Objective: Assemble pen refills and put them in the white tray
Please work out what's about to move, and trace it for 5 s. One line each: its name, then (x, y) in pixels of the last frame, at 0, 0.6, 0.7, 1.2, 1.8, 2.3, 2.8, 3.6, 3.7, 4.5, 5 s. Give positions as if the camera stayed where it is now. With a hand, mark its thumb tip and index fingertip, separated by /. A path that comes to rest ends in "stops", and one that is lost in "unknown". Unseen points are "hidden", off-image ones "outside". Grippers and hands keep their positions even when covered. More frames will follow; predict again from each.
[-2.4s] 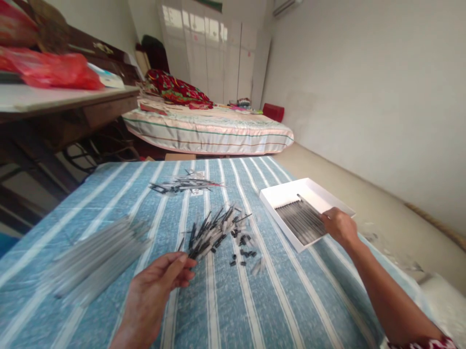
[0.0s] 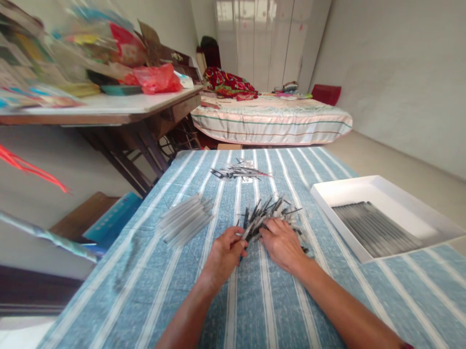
translucent pen barrel: (240, 245) (238, 248) (238, 248) (237, 250) (235, 252) (236, 256) (237, 247) (227, 234) stops
left hand: (245, 243)/(246, 235) (246, 241)/(246, 239) (245, 239)/(245, 238) (244, 239)/(244, 237) (242, 237)/(242, 236) (242, 237)/(241, 237) (231, 230)/(226, 232) (223, 227)/(214, 230) (223, 227)/(214, 230) (221, 226)/(212, 230) (226, 227)/(216, 231)
right hand: (263, 237)/(261, 236) (271, 239)/(270, 239) (270, 241)/(269, 241) (264, 242)/(261, 242) (263, 241)/(257, 238) (262, 243)/(261, 244) (264, 245)/(263, 249) (264, 251)/(261, 252) (264, 250)/(262, 252) (261, 241)/(253, 243) (262, 240)/(256, 240)

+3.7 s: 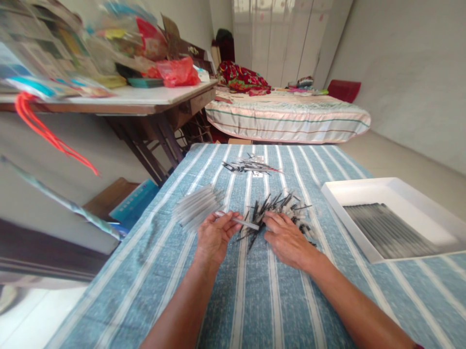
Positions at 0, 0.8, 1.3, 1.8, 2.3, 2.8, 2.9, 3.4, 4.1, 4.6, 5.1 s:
translucent pen barrel: (237, 221) (237, 220) (241, 221) (239, 218) (241, 220) (247, 225) (249, 228) (258, 238) (255, 228) (247, 238) (248, 244)
left hand: (234, 215)/(226, 217) (233, 213)/(225, 216) (237, 214)/(228, 217) (232, 213)/(223, 215) (237, 214)/(228, 217) (247, 219)/(237, 222) (252, 222)/(243, 224) (271, 249)/(275, 250) (261, 229)/(266, 221) (254, 234)/(262, 244) (255, 238)/(259, 226)
right hand: (272, 240)/(269, 242) (270, 230)/(262, 232) (271, 229)/(265, 229) (273, 227)/(268, 231) (271, 229)/(265, 226) (266, 237)/(262, 228) (268, 236)/(264, 232) (267, 239)/(267, 239) (300, 218)/(297, 223) (297, 235)/(295, 240) (296, 240)/(293, 245)

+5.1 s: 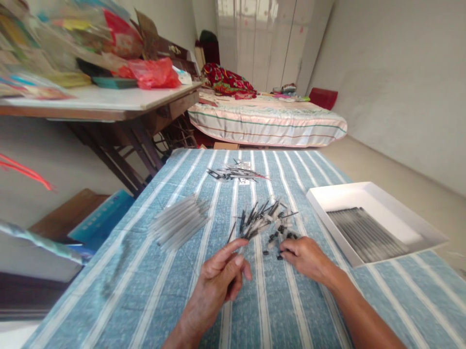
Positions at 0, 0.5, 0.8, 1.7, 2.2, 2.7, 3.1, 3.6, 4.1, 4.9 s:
translucent pen barrel: (234, 266) (239, 268) (240, 269) (252, 277) stops
small black pen end cap: (280, 254) (285, 241) (282, 244) (270, 267) (271, 268) stops
left hand: (242, 258)/(247, 243) (245, 261)/(252, 249) (249, 263)/(255, 250) (264, 278)/(270, 264) (265, 280)/(271, 266) (266, 284)/(274, 285) (265, 283)/(269, 296) (264, 286)/(268, 294) (262, 283)/(264, 290) (261, 282)/(265, 289)
right hand: (284, 253)/(283, 257) (289, 246)/(285, 249) (282, 248)/(281, 249) (275, 268)/(270, 269) (275, 270)/(269, 274) (273, 277)/(267, 277) (270, 277)/(270, 281) (268, 275)/(280, 290) (269, 272)/(273, 282) (268, 270)/(275, 282)

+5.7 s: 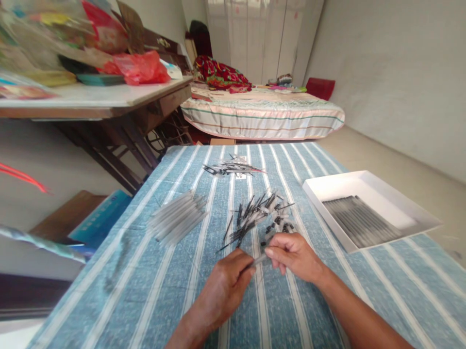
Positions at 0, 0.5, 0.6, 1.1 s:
translucent pen barrel: (251, 263) (238, 257) (238, 252) (230, 246)
small black pen end cap: (267, 252) (241, 245) (236, 244) (210, 237)
left hand: (254, 268)/(257, 278) (253, 264)/(246, 272) (249, 258)/(244, 263) (239, 248)/(238, 245)
right hand: (266, 251)/(274, 261) (288, 222)/(287, 230) (295, 214)/(295, 222) (285, 223)/(286, 228)

